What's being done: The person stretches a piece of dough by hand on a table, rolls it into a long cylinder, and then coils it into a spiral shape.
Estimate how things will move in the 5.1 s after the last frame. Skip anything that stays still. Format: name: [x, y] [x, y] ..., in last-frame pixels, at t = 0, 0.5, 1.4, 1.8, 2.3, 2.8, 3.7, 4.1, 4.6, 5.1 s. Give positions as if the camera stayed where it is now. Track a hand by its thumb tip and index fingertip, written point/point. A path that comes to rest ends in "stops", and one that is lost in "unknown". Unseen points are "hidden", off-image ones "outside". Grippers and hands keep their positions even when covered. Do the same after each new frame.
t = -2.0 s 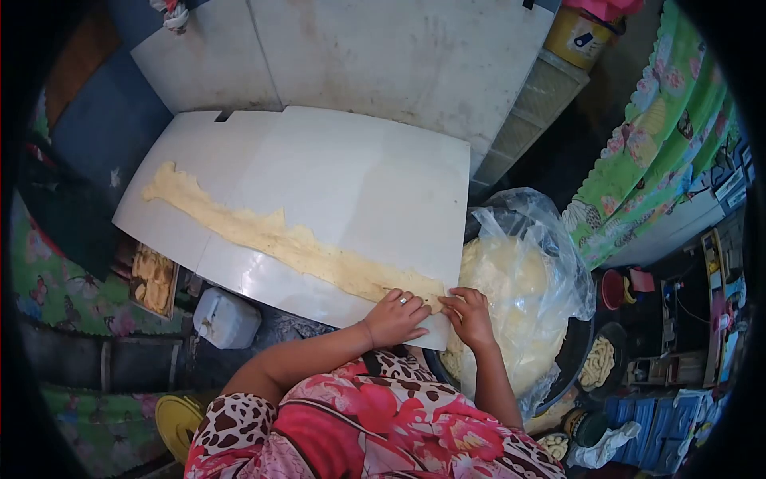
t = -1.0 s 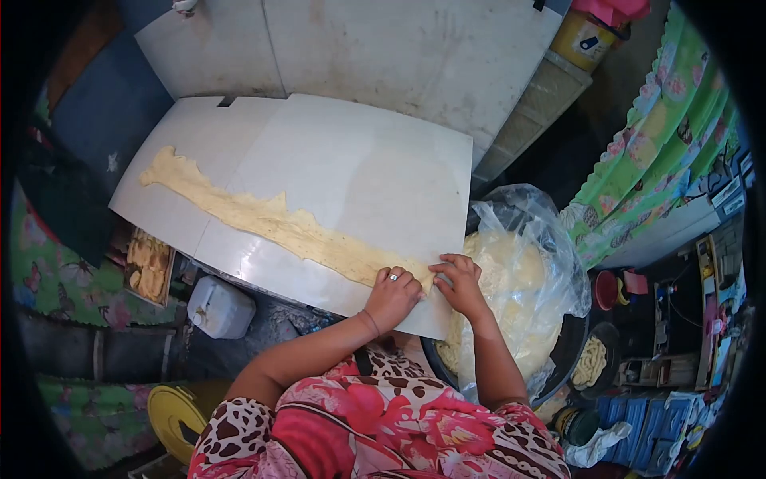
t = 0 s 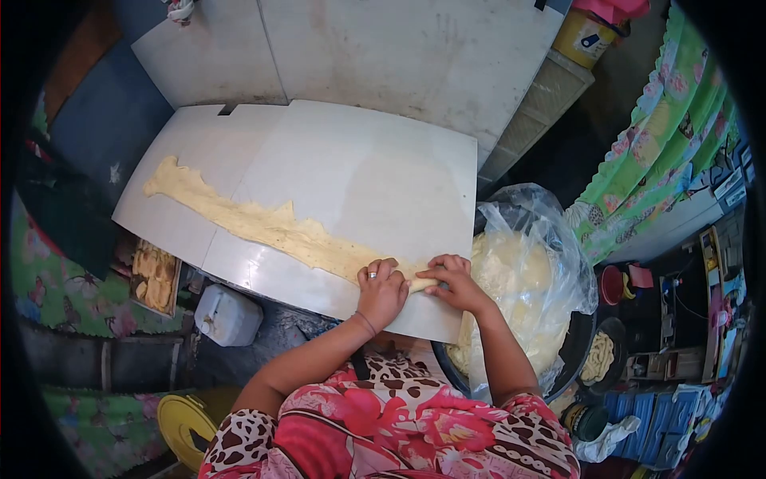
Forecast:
long piece of pale yellow dough: [291, 237] [289, 237] [275, 232] [272, 229] [272, 227] [270, 227] [260, 226] [260, 225] [253, 220] [240, 218]
left hand: [407, 284]/[402, 279] [412, 295]/[408, 279] [395, 272]/[390, 268] [388, 273]/[377, 269] [378, 268]/[370, 258] [363, 261]/[354, 251] [316, 245]/[309, 236] [312, 245]/[307, 237] [299, 238]/[292, 227] [281, 228]/[276, 215]
right hand: [427, 286]/[425, 278] [439, 277]/[434, 261] [408, 260]/[410, 255] [401, 248]/[406, 240] [398, 240]/[401, 236] [381, 245]/[376, 225] [368, 221]/[368, 200] [355, 215]/[354, 195] [344, 201]/[339, 183] [338, 190]/[339, 171]

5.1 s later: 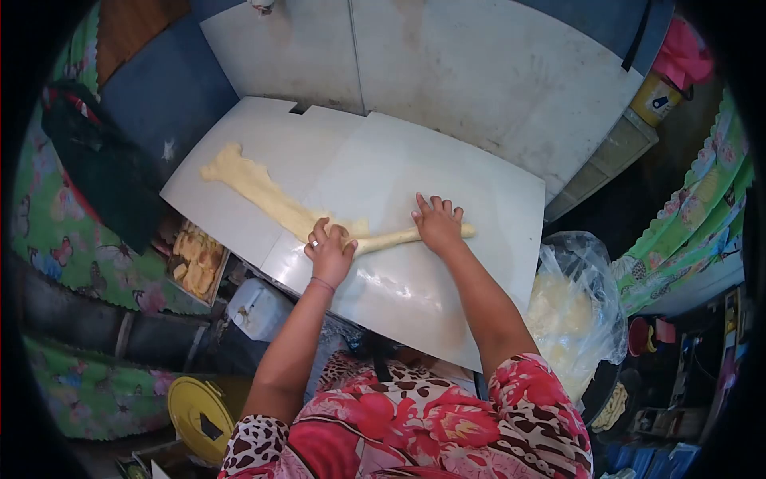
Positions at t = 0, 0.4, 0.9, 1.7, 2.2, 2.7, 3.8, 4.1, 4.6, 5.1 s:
long piece of pale yellow dough: [311, 226] [307, 219] [303, 222] [301, 224] [300, 223] [300, 222] [318, 221] [310, 222] [304, 221] [304, 212]
left hand: [354, 245]/[351, 230] [347, 243]/[342, 234] [342, 243]/[342, 239] [340, 247]/[342, 240] [341, 245]/[342, 236] [339, 256]/[341, 233] [319, 221]/[315, 211] [310, 240]/[306, 231] [302, 233]/[298, 219] [298, 217]/[295, 207]
right hand: [415, 215]/[418, 196] [394, 228]/[395, 206] [410, 214]/[419, 200] [409, 216]/[414, 205] [410, 214]/[417, 200] [382, 246]/[377, 224] [359, 193]/[358, 171] [344, 242]/[341, 226] [324, 234]/[321, 216] [313, 225]/[315, 204]

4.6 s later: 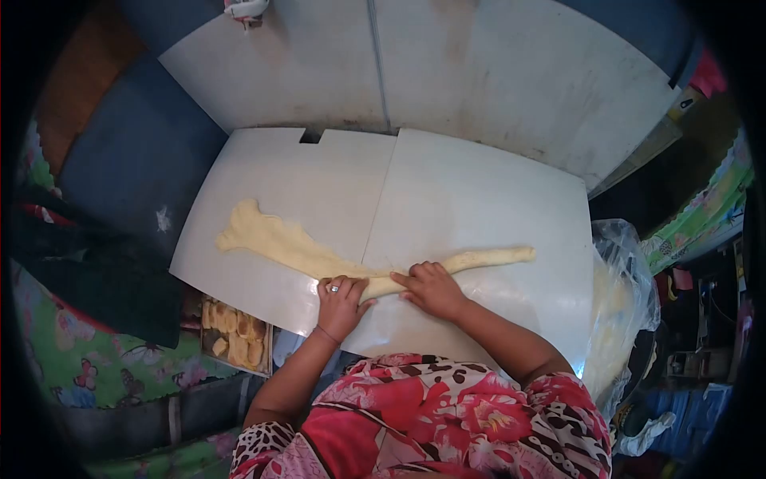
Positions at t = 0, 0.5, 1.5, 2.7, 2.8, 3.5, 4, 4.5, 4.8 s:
long piece of pale yellow dough: [375, 285] [371, 275] [365, 281] [348, 257] [343, 252] [332, 250] [328, 249] [327, 248] [316, 246]
left hand: [376, 299]/[366, 285] [367, 282]/[359, 272] [346, 303]/[343, 288] [321, 266]/[316, 255] [314, 250]/[310, 238] [300, 259]/[293, 253] [305, 265]/[301, 242] [290, 257]/[283, 245] [289, 248]/[292, 235]
right hand: [402, 296]/[393, 275] [385, 286]/[379, 262] [388, 289]/[384, 268] [363, 242]/[368, 210] [363, 233]/[371, 202] [362, 236]/[362, 205] [345, 248]/[333, 238] [335, 242]/[342, 221] [320, 260]/[314, 230]

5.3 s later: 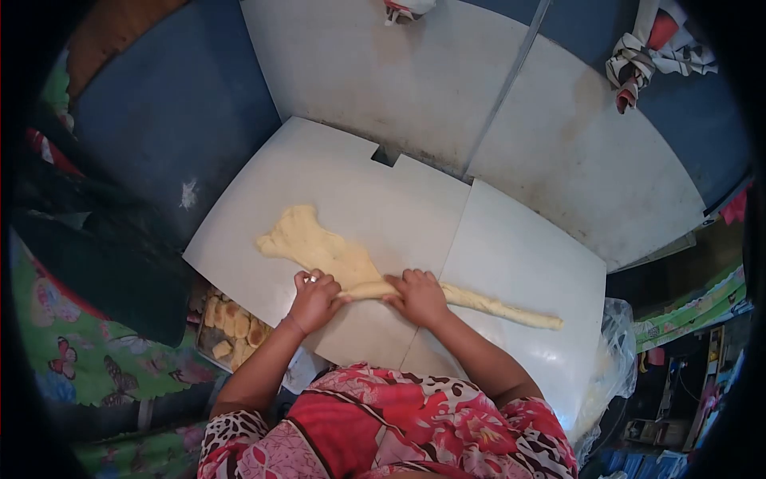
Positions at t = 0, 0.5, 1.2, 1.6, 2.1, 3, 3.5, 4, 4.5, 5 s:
long piece of pale yellow dough: [381, 289] [420, 282] [389, 257] [419, 277] [382, 258] [377, 260] [411, 267] [424, 265] [409, 277] [403, 272]
left hand: [344, 302]/[338, 293] [352, 277]/[349, 265] [330, 243]/[324, 232] [322, 272]/[325, 246] [311, 241]/[307, 234] [306, 258]/[303, 250] [303, 256]/[305, 239] [289, 229]/[282, 224] [367, 275]/[366, 241] [367, 230]/[352, 204]
right hand: [386, 298]/[388, 273] [376, 292]/[369, 266] [392, 244]/[392, 220] [367, 268]/[368, 241] [376, 247]/[388, 228] [376, 256]/[381, 231] [356, 257]/[355, 230] [368, 235]/[366, 212] [356, 288]/[351, 259] [410, 283]/[424, 257]

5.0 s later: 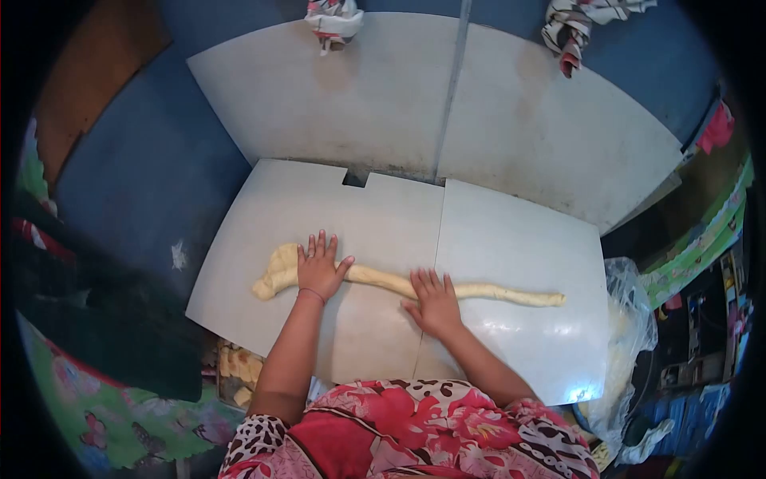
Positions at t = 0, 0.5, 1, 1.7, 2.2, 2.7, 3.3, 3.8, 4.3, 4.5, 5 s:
long piece of pale yellow dough: [400, 285] [401, 272] [396, 276] [420, 280] [401, 274] [401, 274] [371, 278] [544, 284] [523, 352] [547, 357] [519, 351]
right hand: [404, 296]/[413, 267] [460, 283]/[472, 261] [497, 296]/[508, 270] [521, 332]/[533, 304] unknown

